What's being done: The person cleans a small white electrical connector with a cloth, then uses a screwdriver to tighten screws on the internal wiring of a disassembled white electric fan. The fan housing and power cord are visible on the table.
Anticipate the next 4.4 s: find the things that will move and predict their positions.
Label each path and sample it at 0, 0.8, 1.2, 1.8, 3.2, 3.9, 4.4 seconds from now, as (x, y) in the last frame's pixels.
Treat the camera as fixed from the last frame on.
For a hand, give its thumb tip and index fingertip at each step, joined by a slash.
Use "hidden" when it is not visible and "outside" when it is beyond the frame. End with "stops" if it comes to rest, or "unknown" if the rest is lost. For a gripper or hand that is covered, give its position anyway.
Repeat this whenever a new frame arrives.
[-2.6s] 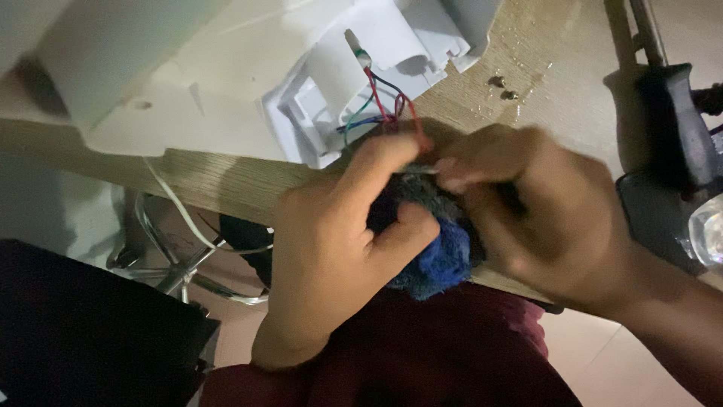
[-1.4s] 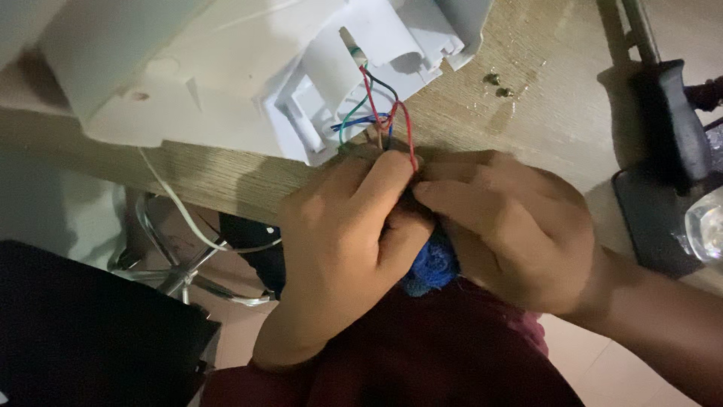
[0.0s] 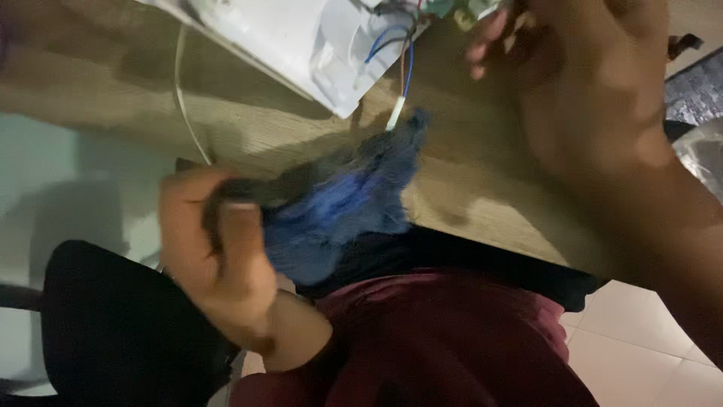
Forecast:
blue cleaning cloth: (328, 206) (460, 247) (456, 232) (422, 225) (366, 172) (439, 227) (438, 220)
white electric fan body: (316, 40) (316, 40) (316, 40) (343, 63) (322, 61) (323, 58) (328, 59)
small circuit board with coloured wires: (465, 11) (389, 88) stops
white power cord: (192, 136) (192, 136) (353, 160) (269, 119) (268, 227) (268, 193) (265, 195)
left hand: (236, 198)/(241, 194) (303, 178)/(298, 146) (371, 166)/(352, 158) (296, 111)/(266, 110) (285, 89)/(287, 63) (196, 29)/(200, 16) (203, 8)/(205, 18)
right hand: (549, 7)/(525, 34) (475, 212)/(496, 147) (456, 193)/(478, 155) (432, 143)/(437, 108) (346, 163)/(348, 72) (434, 260)/(460, 216) (455, 260)/(481, 238)

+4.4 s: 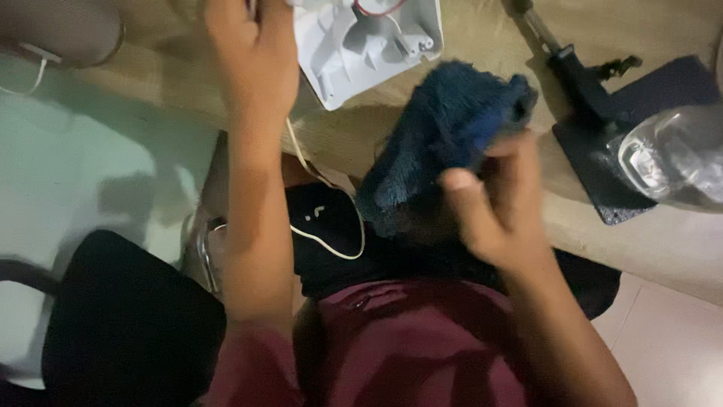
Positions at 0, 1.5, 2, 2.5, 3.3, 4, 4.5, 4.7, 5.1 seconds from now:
blue cleaning cloth: (443, 136) (361, 125) (402, 124) (386, 112) (390, 111) (421, 145) (588, 120) (599, 117) (472, 292)
white electric fan body: (359, 40) (354, 25) (355, 29) outside outside outside (359, 26) (365, 29) (349, 11)
white power cord: (297, 149) (226, 175) (236, 161) (230, 158) (218, 144) (314, 189) (335, 187) (347, 189) (358, 193)
left hand: outside (326, 32)/(333, 10) (332, 22)/(338, 10) (330, 20)/(338, 2) (327, 28)/(328, 8) (331, 29)/(332, 15) (335, 48)/(325, 35) (348, 59)/(335, 47) (362, 91)/(350, 83)
right hand: (456, 169)/(477, 151) (367, 136)/(389, 77) (418, 117)/(429, 80) (371, 121)/(371, 78) (368, 119)/(383, 73) (433, 150)/(432, 153) (646, 150)/(701, 142) (629, 156)/(709, 137) (490, 308)/(486, 301)

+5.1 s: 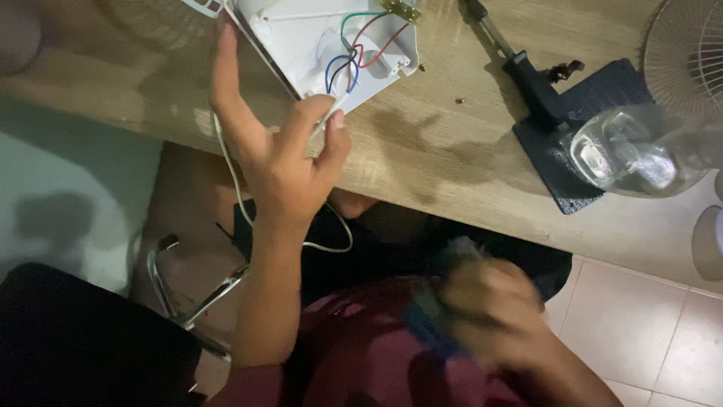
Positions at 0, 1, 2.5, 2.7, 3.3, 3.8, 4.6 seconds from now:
white electric fan body: (328, 40) (321, 17) (321, 17) (321, 17) (321, 17) (321, 17) outside
small circuit board with coloured wires: (401, 9) (401, 9) (401, 9) (401, 9) (401, 9) (385, 31) outside
white power cord: (333, 213) (331, 232) (226, 212) (225, 220) (322, 222) stops
left hand: (336, 113)/(324, 104) (354, 109)/(329, 83) (363, 113)/(345, 100) (368, 120)/(344, 108) (335, 83)/(349, 57) (346, 59)/(343, 43) (324, 4)/(309, 7)
right hand: (460, 319)/(456, 314) (464, 115)/(476, 94) (439, 125)/(457, 110) (439, 115)/(452, 104) (448, 111)/(439, 92) (441, 109)/(445, 97) outside

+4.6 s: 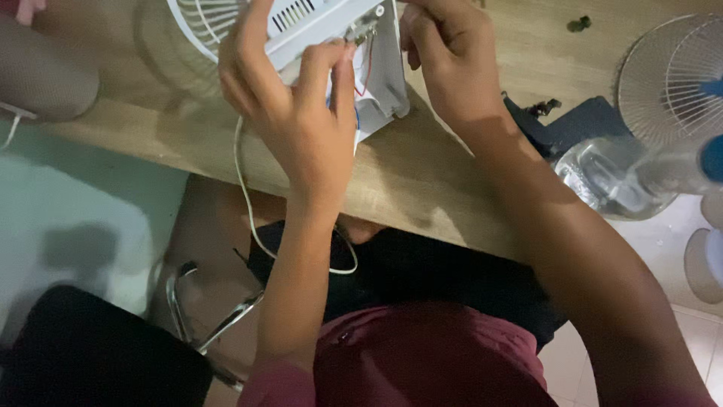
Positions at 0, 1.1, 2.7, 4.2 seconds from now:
white electric fan body: (339, 40) (342, 46) (361, 55) (366, 51)
small circuit board with coloured wires: (361, 29) (360, 40) (376, 35) (370, 34)
left hand: (353, 55)/(342, 58) (351, 51)/(321, 56) (353, 47)/outside (377, 31)/(353, 13)
right hand: (413, 12)/(400, 32) (412, 23)/(389, 29) (359, 113)/(399, 28) (364, 107)/(398, 30)

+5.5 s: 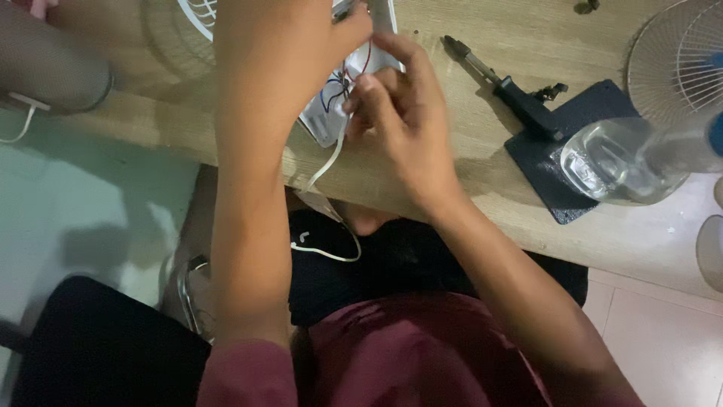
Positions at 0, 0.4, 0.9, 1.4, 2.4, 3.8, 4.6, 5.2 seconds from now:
white electric fan body: (345, 51) (340, 56) hidden hidden (311, 69) (321, 66) (323, 65) (317, 66)
right hand: (363, 81)/(375, 33) (388, 61)/(382, 51) (388, 62)/(383, 52) (345, 62)/(344, 57) (341, 57)/(342, 45) (340, 50)/(341, 44) (343, 52)/(347, 40) (341, 54)/(347, 46)

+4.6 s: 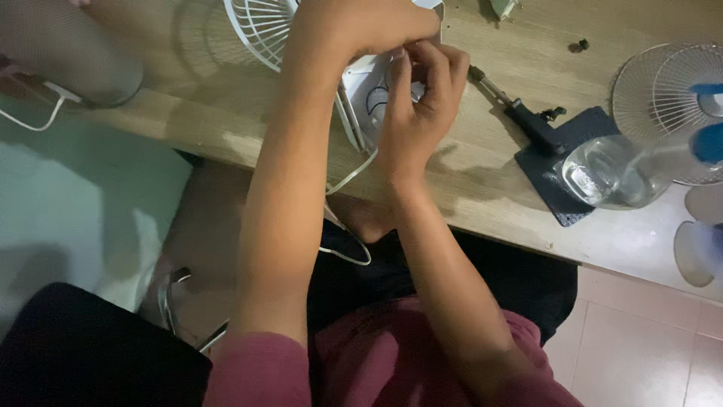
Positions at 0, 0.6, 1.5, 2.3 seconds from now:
white electric fan body: (367, 68) (362, 68) (387, 63) (384, 69)
black-handled soldering iron: (521, 114) (521, 114) (529, 111) (492, 122)
right hand: (398, 54)/(403, 44) (395, 56)/(401, 50) (538, 125)/(543, 112) (490, 134)/(505, 112)

